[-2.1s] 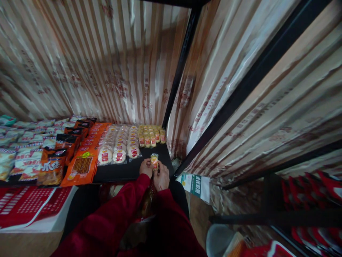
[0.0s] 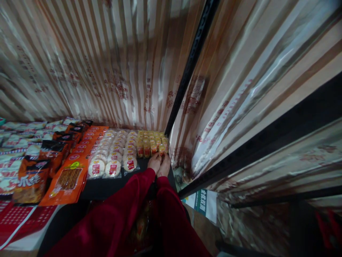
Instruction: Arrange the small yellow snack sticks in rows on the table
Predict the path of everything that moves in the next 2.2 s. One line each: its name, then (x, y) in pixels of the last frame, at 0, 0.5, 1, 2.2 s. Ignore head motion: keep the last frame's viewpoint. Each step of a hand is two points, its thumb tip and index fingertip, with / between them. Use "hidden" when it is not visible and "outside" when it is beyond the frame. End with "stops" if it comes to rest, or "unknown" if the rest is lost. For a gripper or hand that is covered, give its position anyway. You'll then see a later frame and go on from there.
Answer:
left hand: (160, 157)/(161, 153) (159, 158)/(161, 154) (168, 161)/(170, 157) (149, 183)/(152, 178)

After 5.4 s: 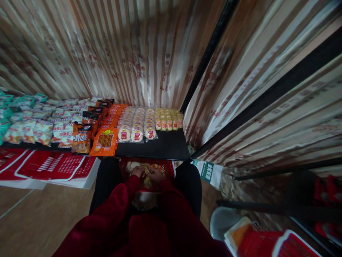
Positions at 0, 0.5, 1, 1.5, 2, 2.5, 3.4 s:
small yellow snack stick: (148, 171) (151, 170) (155, 166) (159, 160) (164, 151) (170, 146) (178, 135)
left hand: (146, 168)/(144, 170) (150, 166)/(147, 165) (154, 165)/(151, 162) (159, 162)/(156, 159) unknown
right hand: (148, 174)/(146, 173) (152, 171)/(150, 168) (158, 167)/(155, 164) (161, 161)/(159, 158) (169, 154)/(167, 150) (173, 152)/(173, 145) (176, 148)/(177, 138)

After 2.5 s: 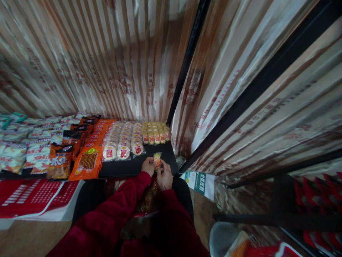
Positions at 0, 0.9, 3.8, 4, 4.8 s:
small yellow snack stick: (157, 161) (165, 148) (168, 138) stops
left hand: (156, 164)/(156, 161) (163, 151)/(164, 149) unknown
right hand: (160, 168)/(160, 160) (163, 162)/(164, 151) (165, 152)/(164, 147) (162, 155)/(163, 151) (147, 182)/(145, 177)

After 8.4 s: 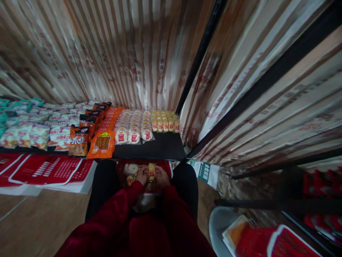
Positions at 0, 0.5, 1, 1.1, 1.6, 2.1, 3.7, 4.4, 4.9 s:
small yellow snack stick: (152, 171) (155, 166) (156, 160) (156, 159) (158, 150) (161, 144) (157, 130) stops
right hand: (154, 174)/(153, 168) (158, 169)/(156, 163) (159, 163)/(158, 158) (159, 162)/(158, 158) (161, 154)/(161, 151) (164, 148)/(164, 145) (159, 134)/(159, 131) (159, 134)/(159, 132) (160, 142)/(158, 138)

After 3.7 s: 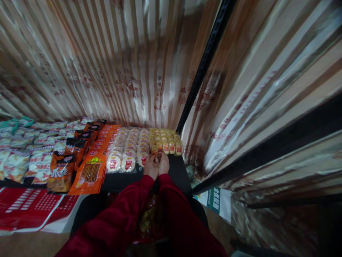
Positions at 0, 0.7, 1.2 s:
left hand: (155, 164)/(157, 156) (155, 162)/(157, 156) (156, 170)/(159, 166)
right hand: (158, 159)/(158, 154) (157, 159)/(157, 155) (158, 169)/(156, 163)

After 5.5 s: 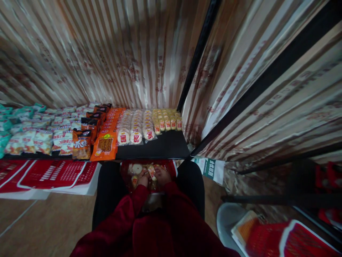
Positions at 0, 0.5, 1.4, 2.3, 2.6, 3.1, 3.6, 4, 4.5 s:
small yellow snack stick: (152, 172) (155, 167) (163, 150) (167, 140) (167, 137) (166, 132) (165, 129) stops
right hand: (155, 174)/(153, 170) (159, 169)/(157, 164) (166, 152)/(166, 148) (170, 149)/(169, 140) (170, 144)/(170, 135) (169, 139)/(169, 130) (168, 136)/(168, 127) (167, 136)/(167, 127) (167, 137)/(165, 129)

